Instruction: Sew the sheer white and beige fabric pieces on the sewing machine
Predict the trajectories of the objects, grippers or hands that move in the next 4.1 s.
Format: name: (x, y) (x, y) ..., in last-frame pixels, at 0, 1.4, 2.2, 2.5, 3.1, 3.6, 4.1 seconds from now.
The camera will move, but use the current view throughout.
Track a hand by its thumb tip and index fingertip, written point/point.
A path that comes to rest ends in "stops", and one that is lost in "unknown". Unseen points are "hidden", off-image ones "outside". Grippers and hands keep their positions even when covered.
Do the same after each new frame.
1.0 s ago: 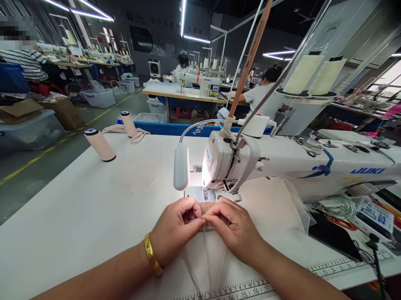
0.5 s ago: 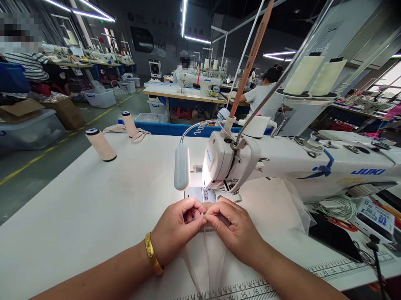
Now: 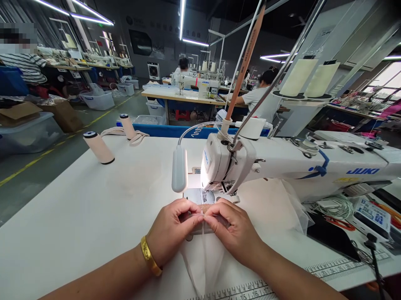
sheer white fabric piece: (204, 254) (205, 255) (204, 255) (204, 255) (204, 255) (204, 256) (214, 291)
left hand: (205, 214)/(200, 219) (208, 217)/(200, 220) (209, 220)/(202, 221) (207, 221)/(198, 225) (207, 217)/(203, 223) (207, 216)/(207, 224) (219, 261)/(211, 269)
right hand: (208, 215)/(209, 222) (209, 214)/(211, 222) (208, 214)/(209, 223) (208, 215)/(209, 224) (208, 214)/(210, 221) (204, 218)/(200, 214) (211, 257)/(220, 256)

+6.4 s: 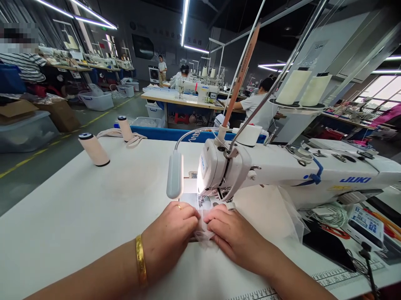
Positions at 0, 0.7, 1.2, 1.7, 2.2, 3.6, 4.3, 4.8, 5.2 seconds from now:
sheer white fabric piece: (204, 230) (207, 209) (204, 232) (205, 223) (208, 219) (204, 223) (204, 217) (202, 212) (201, 208)
left hand: (187, 226)/(190, 239) (201, 213)/(208, 216) (200, 233)/(206, 243) (197, 220)/(206, 225) (195, 215)/(203, 220) (198, 225)/(203, 235) (196, 220)/(200, 225) (195, 215)/(199, 220) (194, 206)/(198, 212)
right hand: (213, 231)/(210, 239) (217, 207)/(210, 218) (209, 244)/(219, 246) (210, 231)/(220, 233) (219, 207)/(217, 208) (206, 245)/(210, 239) (204, 233)/(207, 227) (205, 226)/(204, 220) (205, 221)/(204, 213)

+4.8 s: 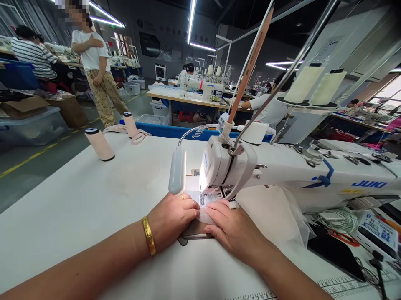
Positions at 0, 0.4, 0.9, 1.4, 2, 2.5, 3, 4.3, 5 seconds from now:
sheer white fabric piece: (204, 210) (202, 206) (198, 203) (203, 223) (205, 220) (204, 217) (204, 213) (202, 215) (202, 201)
left hand: (196, 213)/(200, 218) (195, 204)/(199, 210) (194, 209)/(190, 209) (197, 221)/(193, 231) (199, 217)/(202, 221) (197, 222)/(201, 234) (195, 217)/(198, 225) (194, 220)/(202, 229) (196, 204)/(200, 210)
right hand: (206, 224)/(205, 219) (206, 219)/(205, 211) (210, 219)/(202, 208) (216, 224)/(207, 226) (217, 214)/(213, 218) (218, 229)/(204, 229) (220, 221)/(210, 224) (212, 223)/(210, 232) (212, 210)/(204, 206)

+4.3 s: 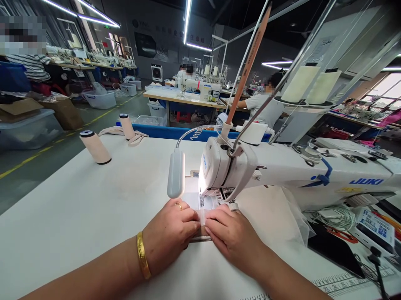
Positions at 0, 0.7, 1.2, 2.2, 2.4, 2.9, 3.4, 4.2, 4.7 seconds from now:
sheer white fabric piece: (202, 217) (202, 202) (198, 203) (185, 238) (185, 242) (187, 240) (195, 245) (203, 243) (203, 242)
left hand: (194, 222)/(203, 231) (196, 206)/(200, 211) (190, 213)/(193, 202) (182, 220)/(179, 214) (182, 232)/(179, 217) (176, 222)/(178, 222) (185, 216)/(185, 229) (196, 219)/(207, 216) (194, 215)/(205, 218)
right hand: (212, 225)/(211, 234) (212, 212)/(204, 208) (214, 215)/(203, 210) (207, 258)/(194, 266) (210, 260)/(198, 270) (212, 256)/(197, 264) (207, 246)/(206, 237) (211, 225)/(213, 232) (211, 224)/(214, 234)

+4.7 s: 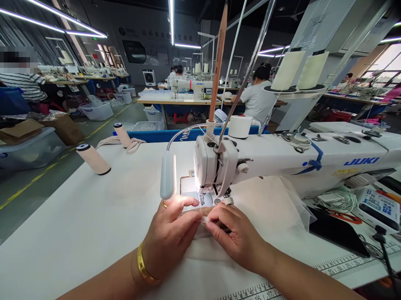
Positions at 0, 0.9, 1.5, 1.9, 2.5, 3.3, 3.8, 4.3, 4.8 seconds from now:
left hand: (192, 214)/(203, 216) (192, 215)/(201, 220) (195, 216)/(208, 214) (194, 215)/(205, 217) (194, 215)/(205, 218) (194, 215)/(202, 220) (195, 215)/(200, 224) (196, 218)/(204, 226) (196, 218)/(204, 226)
right hand: (210, 221)/(213, 230) (209, 222)/(213, 231) (211, 222)/(213, 230) (210, 221)/(213, 230) (210, 222)/(212, 231) (209, 224)/(211, 231) (209, 225)/(211, 230) (210, 223)/(207, 222) (211, 221)/(211, 226)

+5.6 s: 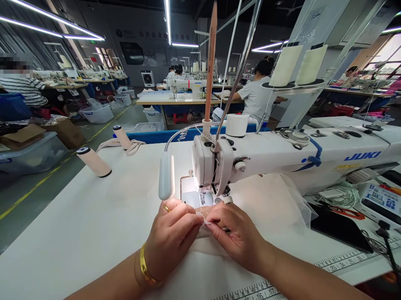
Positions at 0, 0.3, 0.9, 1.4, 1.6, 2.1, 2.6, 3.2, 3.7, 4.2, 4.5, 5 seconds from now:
sheer white fabric piece: (203, 241) (203, 241) (202, 242) (202, 243) (203, 243) (203, 243) (203, 243) (205, 243) (205, 243) (210, 259) outside (216, 254)
left hand: (195, 217)/(203, 223) (195, 216)/(203, 224) (195, 217)/(202, 226) (197, 217)/(200, 229) (197, 217)/(201, 228) (197, 219)/(201, 232) (195, 220)/(198, 236) (196, 220)/(204, 228) (195, 220)/(207, 223) (201, 235)/(209, 245) (223, 263)/(221, 276) (205, 223)/(201, 237)
right hand: (211, 221)/(211, 227) (210, 222)/(211, 228) (209, 224)/(210, 230) (210, 227)/(205, 222) (211, 228)/(203, 223) (210, 227)/(205, 222) (212, 227)/(208, 229) (216, 224)/(213, 232) (215, 226)/(212, 236) (221, 245)/(219, 253) (223, 257)/(232, 266) (209, 211)/(215, 215)

